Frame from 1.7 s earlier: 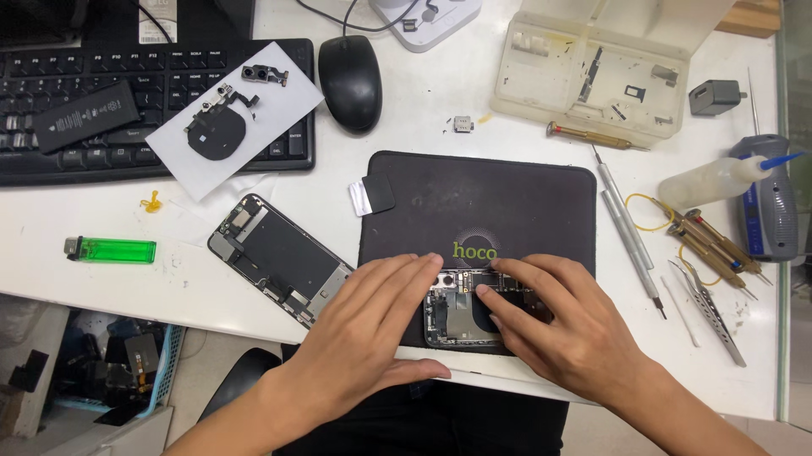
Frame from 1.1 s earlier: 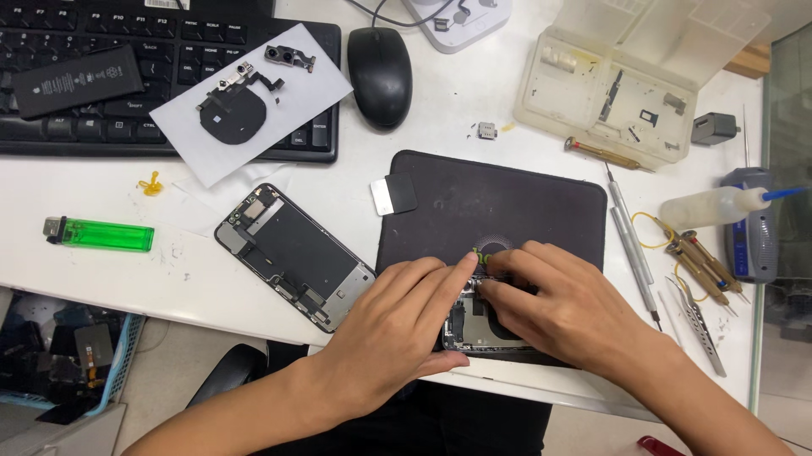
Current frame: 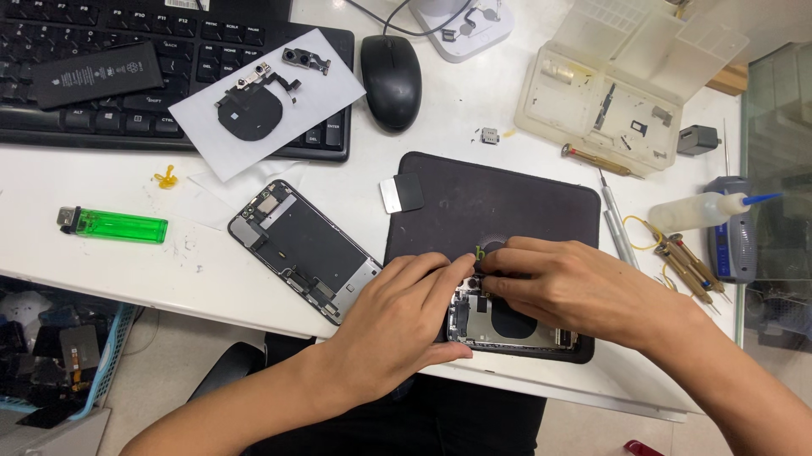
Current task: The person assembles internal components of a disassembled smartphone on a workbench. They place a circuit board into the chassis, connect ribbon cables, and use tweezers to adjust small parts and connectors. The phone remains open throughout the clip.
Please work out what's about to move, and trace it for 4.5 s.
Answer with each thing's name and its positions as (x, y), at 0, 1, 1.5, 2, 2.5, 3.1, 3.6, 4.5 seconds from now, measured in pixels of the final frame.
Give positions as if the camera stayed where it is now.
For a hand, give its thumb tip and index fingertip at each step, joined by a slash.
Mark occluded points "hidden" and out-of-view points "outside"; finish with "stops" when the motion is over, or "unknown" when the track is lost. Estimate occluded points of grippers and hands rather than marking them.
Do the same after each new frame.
left hand: (467, 360)/(465, 259) (464, 359)/(476, 281) (450, 359)/(476, 283) (442, 347)/(468, 284) (438, 356)/(469, 294) (472, 372)/(479, 269) (479, 371)/(470, 269) (491, 374)/(492, 306)
right hand: (515, 310)/(491, 283) (573, 311)/(568, 283) (575, 314)/(571, 283) (573, 320)/(568, 285) (569, 321)/(564, 287) (624, 297)/(625, 273) (620, 307)/(629, 288) (616, 295)/(629, 276)

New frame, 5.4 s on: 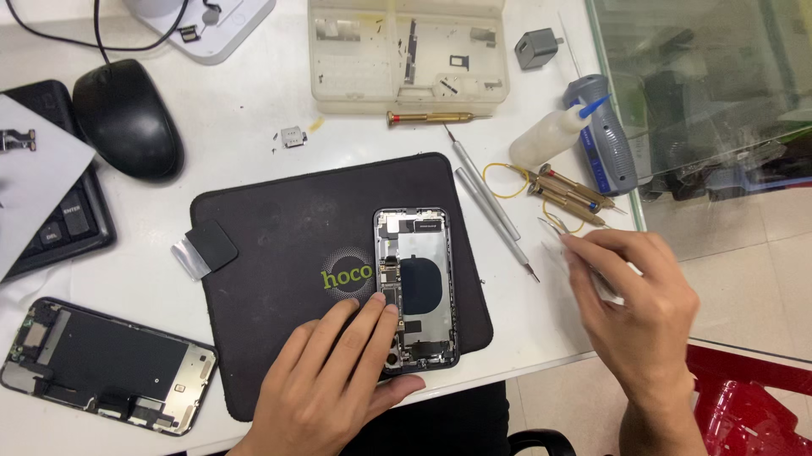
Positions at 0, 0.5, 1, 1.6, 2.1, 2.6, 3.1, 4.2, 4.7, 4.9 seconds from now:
open smartphone chassis: (416, 290) (402, 285) stops
curved metal tweezers: (596, 272) (590, 269) (432, 348) (431, 343) (437, 343) (435, 344) (435, 344) (422, 341) (424, 338) (425, 335)
left hand: (421, 381)/(387, 310) (377, 382)/(361, 343) (376, 382)/(357, 340) (375, 384)/(358, 337) (379, 381)/(357, 336) (383, 379)/(360, 329) (385, 380)/(365, 333) (389, 378)/(370, 320) (380, 386)/(359, 313) (378, 386)/(359, 315)
right hand: (571, 256)/(569, 232) (568, 279)/(568, 255) (425, 357)/(412, 335) (424, 352)/(415, 324) (422, 347)/(412, 325) (424, 346)/(406, 332) (425, 346)/(406, 329) (427, 353)/(415, 323) (423, 363)/(403, 331) (422, 362)/(401, 328)

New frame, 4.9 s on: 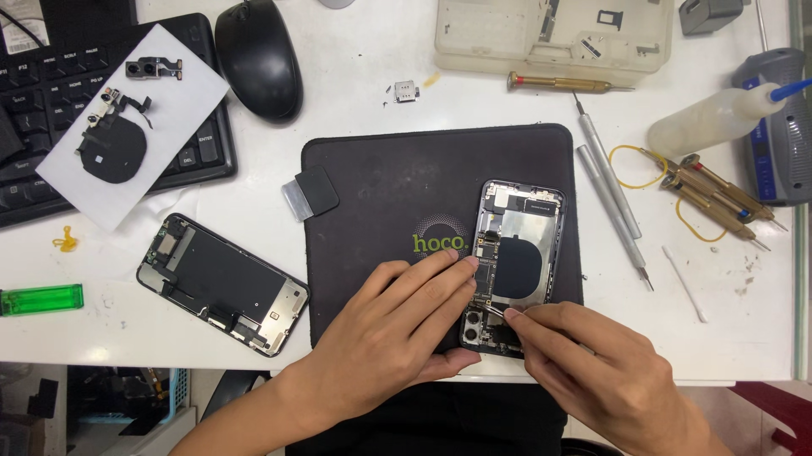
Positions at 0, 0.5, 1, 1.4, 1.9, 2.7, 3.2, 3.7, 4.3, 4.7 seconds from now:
curved metal tweezers: (518, 322) (517, 320) (516, 321) (518, 320) (618, 320) (543, 325) (529, 319) (529, 314) (533, 315) (542, 319)
right hand: (520, 349)/(507, 309) (522, 345)/(507, 311) (524, 355)/(506, 314) (524, 354)/(508, 314) (597, 322)/(599, 291) (503, 315)/(525, 299) (493, 313)/(517, 296) (493, 311)/(512, 296) (497, 312)/(517, 297) (505, 313)/(520, 297)

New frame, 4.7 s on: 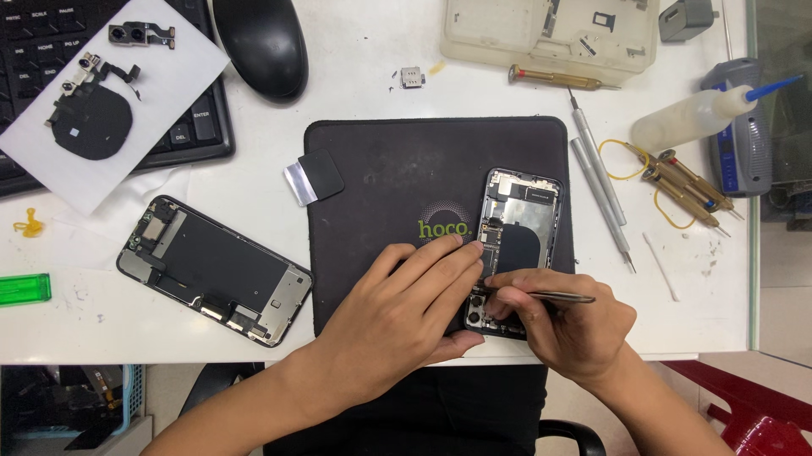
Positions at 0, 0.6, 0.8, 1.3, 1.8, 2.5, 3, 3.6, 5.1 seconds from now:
curved metal tweezers: (543, 295) (530, 303) (536, 299) (536, 299) (534, 300) (562, 298) (531, 302) (551, 294) (537, 311)
right hand: (507, 291)/(521, 275) (494, 294)/(513, 283) (495, 292)/(514, 277) (499, 291)/(514, 275) (494, 289)/(515, 277) (519, 289)/(539, 274) (488, 292)/(509, 281) (505, 290)/(523, 274) (497, 296)/(517, 284)

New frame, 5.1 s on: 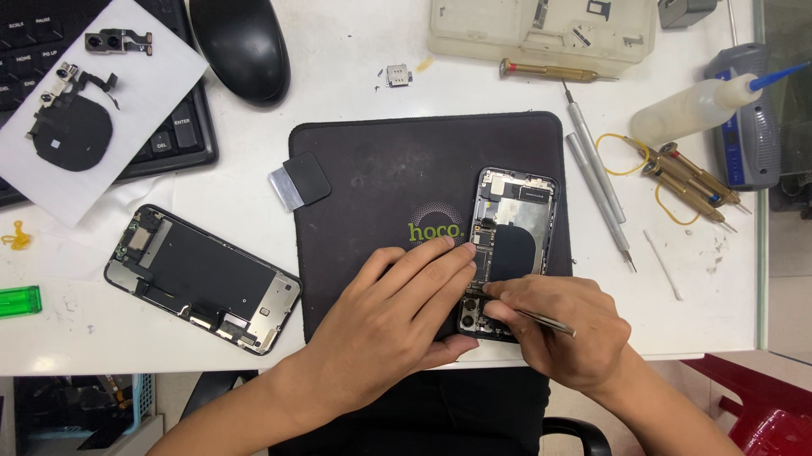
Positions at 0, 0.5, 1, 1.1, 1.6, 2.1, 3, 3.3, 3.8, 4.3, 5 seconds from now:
open smartphone chassis: (507, 256) (514, 255) (519, 255) (516, 252) (462, 294) (452, 288) stops
curved metal tweezers: (533, 315) (702, 280) (766, 275) (748, 255) (603, 257) (571, 248) (634, 279) stops
left hand: (475, 350)/(470, 268) (487, 365)/(470, 295) (560, 320)/(484, 232) (532, 311)/(475, 226) (409, 353)/(440, 236) (458, 347)/(459, 253) (455, 346)/(462, 270) (463, 351)/(460, 270) (460, 348)/(443, 261) (458, 350)/(447, 270) (448, 349)/(451, 259)
right hand: (491, 300)/(511, 288) (688, 274)/(684, 262) (759, 254)/(734, 246) (717, 246)/(699, 226) (598, 265)/(607, 235) (529, 290)/(521, 257) (514, 279)/(484, 247) (504, 292)/(478, 259) (488, 298)/(468, 264) (506, 289)/(490, 260) (537, 262)/(532, 227)

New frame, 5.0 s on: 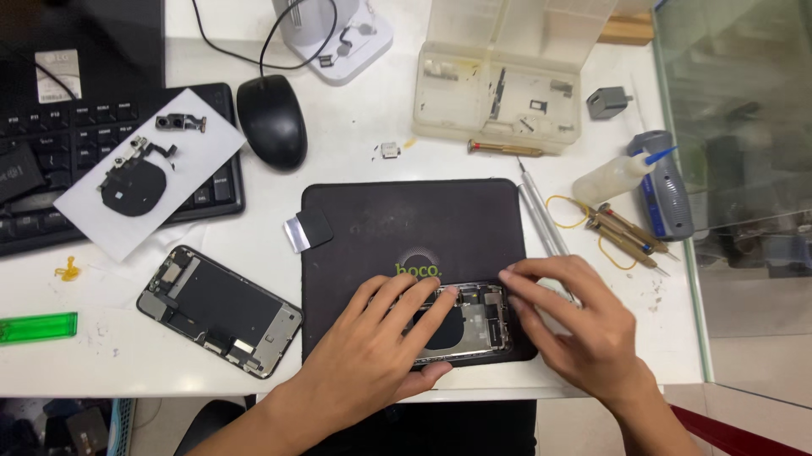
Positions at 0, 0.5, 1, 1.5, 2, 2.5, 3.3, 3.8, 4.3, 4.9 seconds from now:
small silver SIM reader module: (390, 151) (401, 149) (415, 147) (452, 236) (493, 333) (487, 331) (499, 305) (480, 302) stops
left hand: (444, 370)/(445, 292) (449, 377)/(447, 294) (441, 367)/(435, 287) (477, 359)/(476, 335) (476, 339)/(488, 332) (475, 346)/(480, 345) (473, 346)/(457, 299) (464, 340)/(451, 301) (466, 344)/(453, 308) (466, 343)/(453, 307)
right hand: (512, 294)/(504, 264) (417, 163)/(408, 156) (422, 165)/(408, 139) (494, 360)/(473, 321) (482, 342)/(505, 309) (496, 347)/(500, 313) (505, 317)/(505, 288) (485, 312)/(482, 282) stops

